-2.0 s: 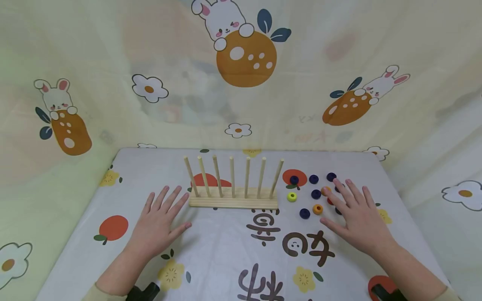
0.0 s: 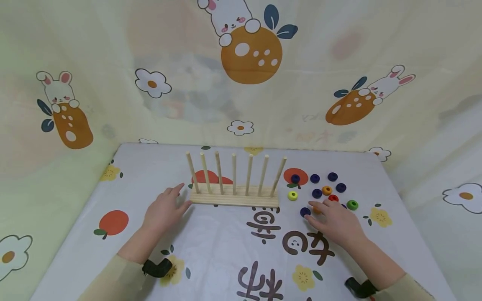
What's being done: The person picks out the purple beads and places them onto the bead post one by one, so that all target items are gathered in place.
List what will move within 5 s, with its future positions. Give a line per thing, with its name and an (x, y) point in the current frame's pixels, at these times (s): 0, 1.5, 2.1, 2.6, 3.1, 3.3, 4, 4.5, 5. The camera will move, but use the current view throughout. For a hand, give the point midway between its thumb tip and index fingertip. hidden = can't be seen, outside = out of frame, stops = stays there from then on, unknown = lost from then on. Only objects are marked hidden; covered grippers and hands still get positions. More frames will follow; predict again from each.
purple bead: (305, 212) (305, 212) (307, 208) (305, 202) (301, 195) (300, 192) (299, 176) (296, 162) (292, 155)
right hand: (313, 209) (311, 213) (314, 208) (311, 202) (308, 195) (308, 192) (307, 179) (304, 165) (300, 158)

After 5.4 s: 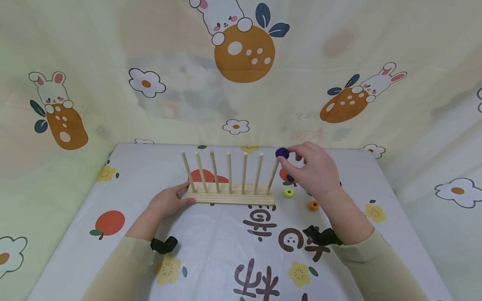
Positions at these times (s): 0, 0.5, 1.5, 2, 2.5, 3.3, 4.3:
purple bead: (282, 154) (279, 156) (279, 156) (268, 193) stops
right hand: (290, 155) (285, 156) (286, 157) (288, 159) (296, 164) (329, 189) (348, 223)

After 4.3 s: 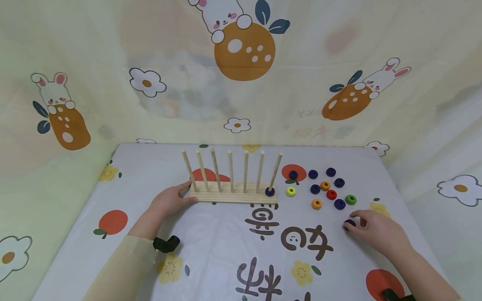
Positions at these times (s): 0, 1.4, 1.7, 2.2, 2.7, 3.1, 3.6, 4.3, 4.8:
purple bead: (349, 224) (341, 215) (338, 211) (331, 205) (317, 195) (306, 187) (297, 178) (295, 163) (287, 153)
right hand: (352, 222) (344, 216) (341, 213) (336, 206) (322, 196) (311, 188) (302, 180) (300, 164) (293, 155)

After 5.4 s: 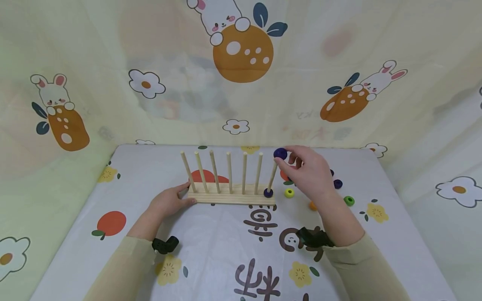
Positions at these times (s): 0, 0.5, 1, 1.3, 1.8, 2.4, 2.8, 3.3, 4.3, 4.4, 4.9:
purple bead: (280, 154) (278, 156) (278, 156) (268, 190) stops
right hand: (285, 156) (283, 157) (283, 157) (282, 156) (284, 158) (299, 165) (319, 174) (337, 192) (344, 206) stops

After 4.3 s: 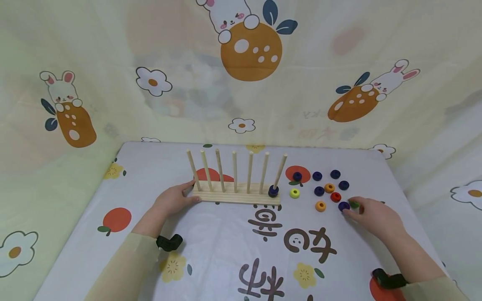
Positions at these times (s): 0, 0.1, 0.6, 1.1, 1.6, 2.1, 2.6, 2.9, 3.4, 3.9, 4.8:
purple bead: (344, 207) (344, 207) (343, 206) (344, 203) (338, 197) (326, 190) (313, 180) (306, 173) (299, 159) (291, 155) (285, 156)
right hand: (351, 208) (351, 208) (350, 209) (349, 206) (342, 201) (331, 191) (319, 183) (312, 175) (305, 162) (297, 157) (291, 158)

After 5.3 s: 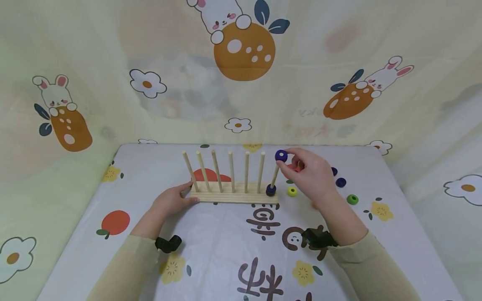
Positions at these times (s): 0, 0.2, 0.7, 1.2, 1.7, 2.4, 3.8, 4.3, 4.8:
purple bead: (281, 156) (280, 156) (272, 185) stops
right hand: (288, 159) (288, 158) (291, 161) (303, 169) (316, 177) (328, 187) (323, 190) stops

